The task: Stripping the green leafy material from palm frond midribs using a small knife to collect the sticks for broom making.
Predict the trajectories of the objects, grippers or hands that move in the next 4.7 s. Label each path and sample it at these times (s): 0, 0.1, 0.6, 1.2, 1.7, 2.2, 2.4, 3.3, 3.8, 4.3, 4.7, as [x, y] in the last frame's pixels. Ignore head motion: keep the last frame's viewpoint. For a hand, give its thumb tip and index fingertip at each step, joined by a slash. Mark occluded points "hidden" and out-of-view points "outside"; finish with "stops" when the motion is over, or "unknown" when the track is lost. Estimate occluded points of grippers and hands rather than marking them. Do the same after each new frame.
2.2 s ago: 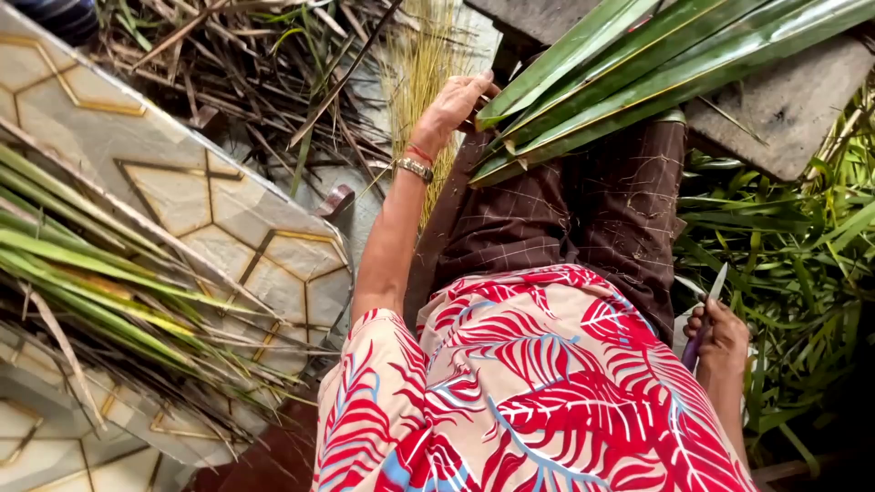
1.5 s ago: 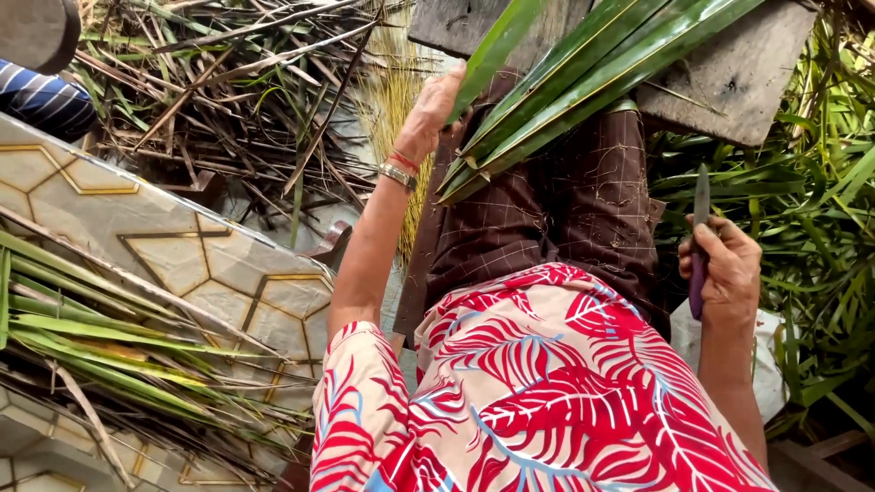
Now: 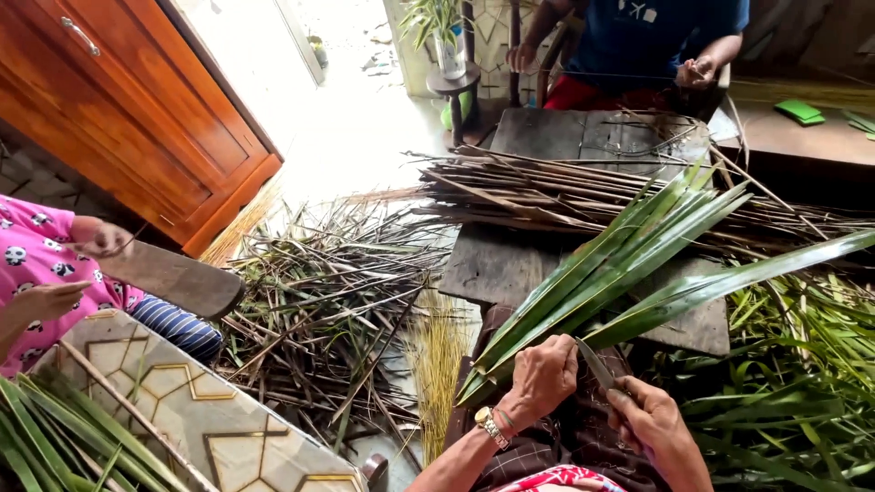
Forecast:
small knife with purple handle: [611, 384] [612, 389] [617, 405] [618, 415] [613, 416] [611, 417] [609, 419] [687, 413] outside outside [679, 456]
palm leaflet with midrib: [718, 284] [721, 292] [726, 306] [724, 316] [715, 321] [719, 328] [715, 330] [739, 379] [733, 412] [643, 337] [676, 386]
left hand: [575, 346]/[569, 356] [578, 351]/[570, 359] [584, 364]/[576, 375] [581, 367]/[575, 374] [574, 366]/[571, 374] [578, 373]/[573, 377] [575, 375]/[572, 380] [574, 404]/[575, 408] [525, 378]/[521, 383] [548, 350]/[552, 357] [652, 394]/[652, 398]
right hand: [609, 393]/[601, 393] [607, 395]/[603, 399] [616, 420]/[614, 427] [618, 427]/[613, 434] [611, 423]/[611, 436] [609, 426]/[608, 436] [604, 424]/[603, 433] [677, 395]/[675, 394] outside outside [675, 416]/[668, 418]

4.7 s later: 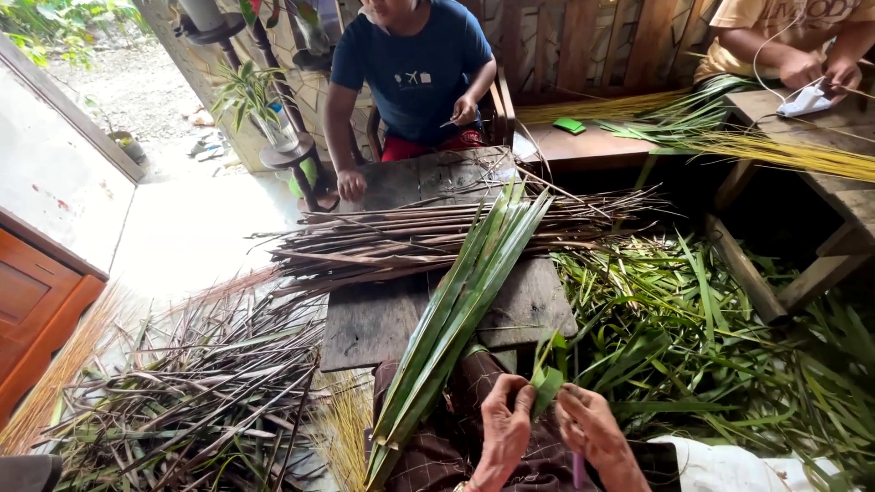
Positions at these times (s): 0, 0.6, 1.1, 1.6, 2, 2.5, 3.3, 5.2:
small knife with purple handle: [574, 430] [573, 432] [660, 399] [600, 406] [548, 419] [541, 420] [541, 410] [697, 357]
palm leaflet with midrib: [550, 372] [570, 338] [542, 221] [548, 281] [556, 321] [572, 325] [570, 327] [512, 378]
left hand: [532, 387]/[533, 391] [535, 390]/[536, 392] [537, 381]/[542, 389] [528, 402]/[534, 405] [535, 410]/[536, 417] [535, 411]/[539, 415] [536, 412]/[536, 419] [386, 409]/[391, 414]
right hand: [560, 397]/[556, 401] [549, 393]/[566, 411] [631, 341]/[644, 376] [592, 402]/[586, 389] [545, 422]/[541, 403] [537, 425]/[535, 409] [540, 411]/[541, 403] [685, 364]/[694, 354]

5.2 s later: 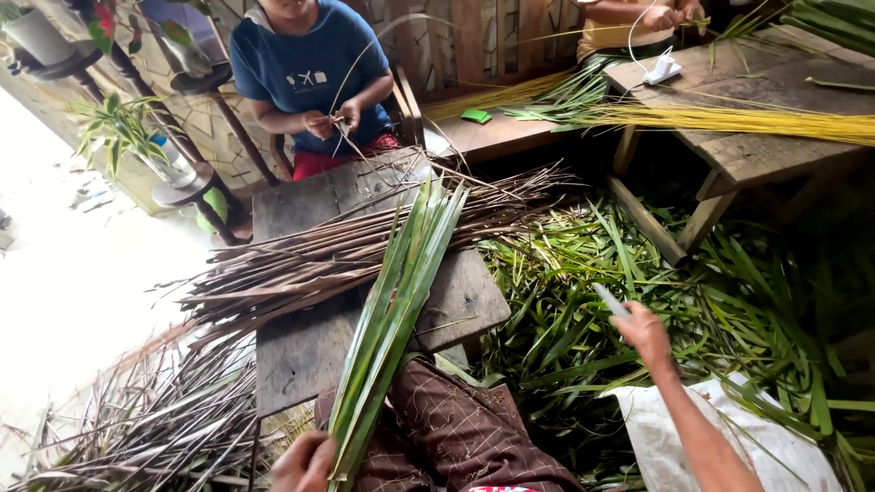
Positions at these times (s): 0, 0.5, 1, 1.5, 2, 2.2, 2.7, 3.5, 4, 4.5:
small knife with purple handle: [622, 312] [477, 379] [475, 375] [478, 378] [474, 378] [480, 381] [509, 343] [588, 308] [646, 320] [581, 346]
palm leaflet with midrib: [458, 376] [523, 294] [509, 297] [489, 320] [482, 327] [475, 334] [496, 306] [467, 366] [310, 297] [468, 342]
left hand: [335, 442]/[342, 445] [472, 374]/[477, 374] [468, 377]/[471, 378] [461, 382]/[462, 385] [458, 385]/[459, 387] [456, 374]/[454, 381] [452, 404]/[453, 409] outside outside/[300, 485] [455, 395]/[460, 395]
right hand: [613, 321]/[619, 310] [478, 385]/[466, 369] [471, 375]/[468, 374] [467, 368]/[463, 368] [462, 373]/[458, 369] [462, 367]/[462, 360] [499, 321]/[492, 315] [577, 268]/[570, 268] [630, 326]/[644, 321] [584, 356]/[573, 344]

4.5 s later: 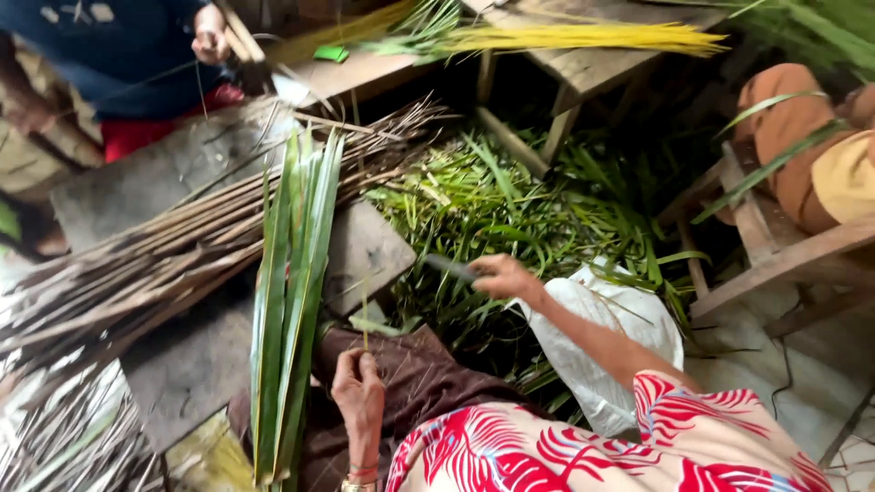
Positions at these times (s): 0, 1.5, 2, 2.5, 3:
small knife with purple handle: [472, 275] [492, 225] [429, 290] [395, 343] [424, 312]
palm leaflet with midrib: [365, 301] [428, 292] [404, 264] [413, 230] [405, 267]
left hand: [364, 356]/[369, 354] [344, 452]/[346, 453] [364, 396]/[370, 403] [384, 365]/[390, 376] [369, 390]/[373, 400]
right hand: [476, 283]/[465, 275] [476, 208]/[469, 208] [427, 274]/[410, 279] [393, 351]/[382, 346] [401, 305]/[393, 300]

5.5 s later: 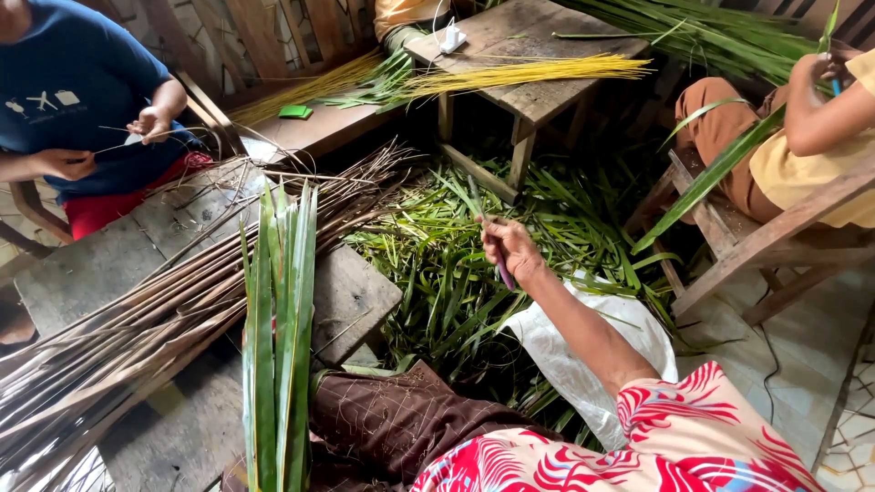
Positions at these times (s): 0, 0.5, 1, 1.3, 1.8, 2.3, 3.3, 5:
small knife with purple handle: [492, 235] [396, 392] [404, 346] [402, 385] [431, 327] [413, 375] [420, 373] [376, 426]
palm leaflet with midrib: [410, 290] [281, 455] [373, 479] outside outside outside outside hidden
right hand: [482, 225]/[475, 220] [382, 392]/[376, 388] [400, 346]/[389, 342] [408, 388]/[395, 376] [431, 317]/[423, 315] [418, 385]/[408, 377] [425, 381]/[415, 373] [381, 425]/[384, 422]

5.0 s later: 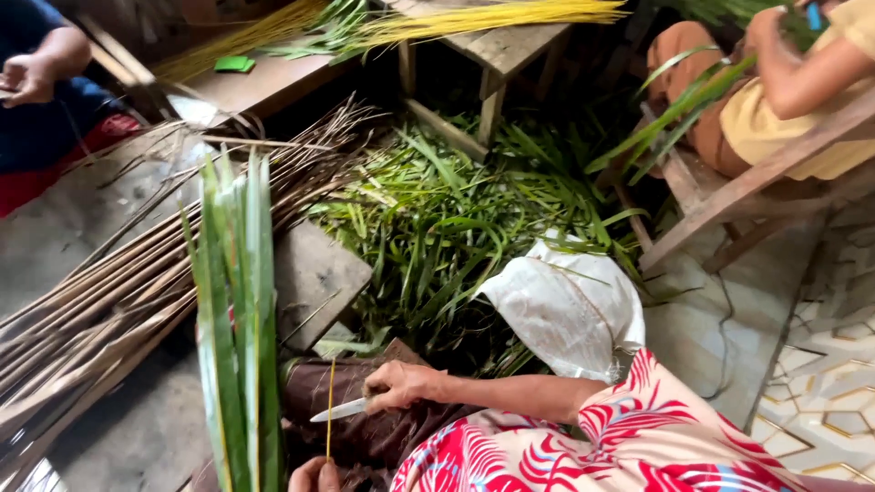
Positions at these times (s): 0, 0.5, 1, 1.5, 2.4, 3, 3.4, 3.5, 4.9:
small knife with purple handle: [362, 406] [385, 380] [372, 383] [368, 381] [365, 389] [370, 387] [342, 408] [320, 426] [346, 422]
palm leaflet with midrib: hidden [284, 310] [284, 310] [284, 310] [285, 310] [284, 327] [268, 346] [269, 353] [331, 290]
right hand: [368, 405]/[370, 401] [379, 388]/[388, 376] [366, 391]/[372, 377] [363, 389]/[371, 375] [363, 396]/[369, 383] [366, 395]/[375, 382] [346, 414]/[339, 401] [329, 430]/[303, 412] [359, 430]/[352, 419]

